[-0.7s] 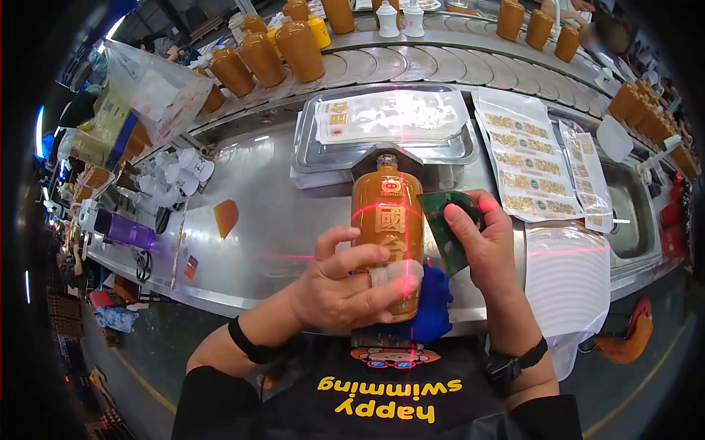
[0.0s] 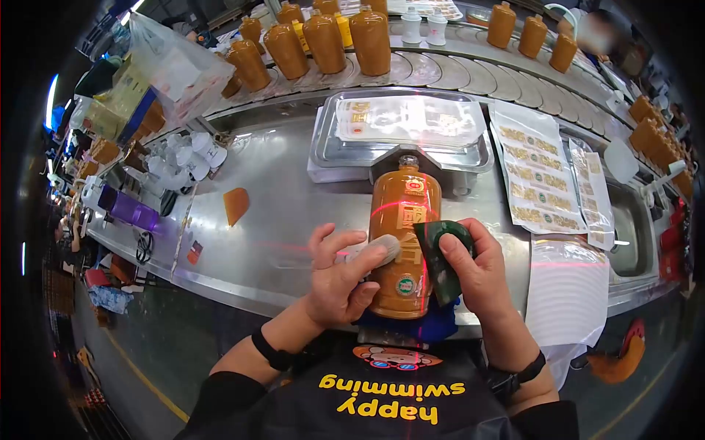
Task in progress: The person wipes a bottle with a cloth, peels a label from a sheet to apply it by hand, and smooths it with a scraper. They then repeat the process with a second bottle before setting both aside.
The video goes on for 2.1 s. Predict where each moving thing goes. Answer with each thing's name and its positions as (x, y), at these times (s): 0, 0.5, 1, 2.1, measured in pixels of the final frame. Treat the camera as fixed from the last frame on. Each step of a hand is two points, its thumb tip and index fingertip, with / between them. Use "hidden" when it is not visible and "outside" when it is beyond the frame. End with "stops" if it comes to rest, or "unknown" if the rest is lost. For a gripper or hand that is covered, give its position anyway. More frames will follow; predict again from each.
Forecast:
green scraper card: (442, 256) (460, 254) (431, 200) (443, 188)
small beige wiping cloth: (374, 251) (402, 239) (405, 273) (406, 208)
left hand: (380, 286)/(380, 254) (402, 300)/(408, 242) (407, 323)/(421, 278) (408, 258)/(424, 217)
right hand: (440, 238)/(440, 237) (463, 236)/(463, 235) (424, 200)/(425, 184) (436, 178)/(439, 171)

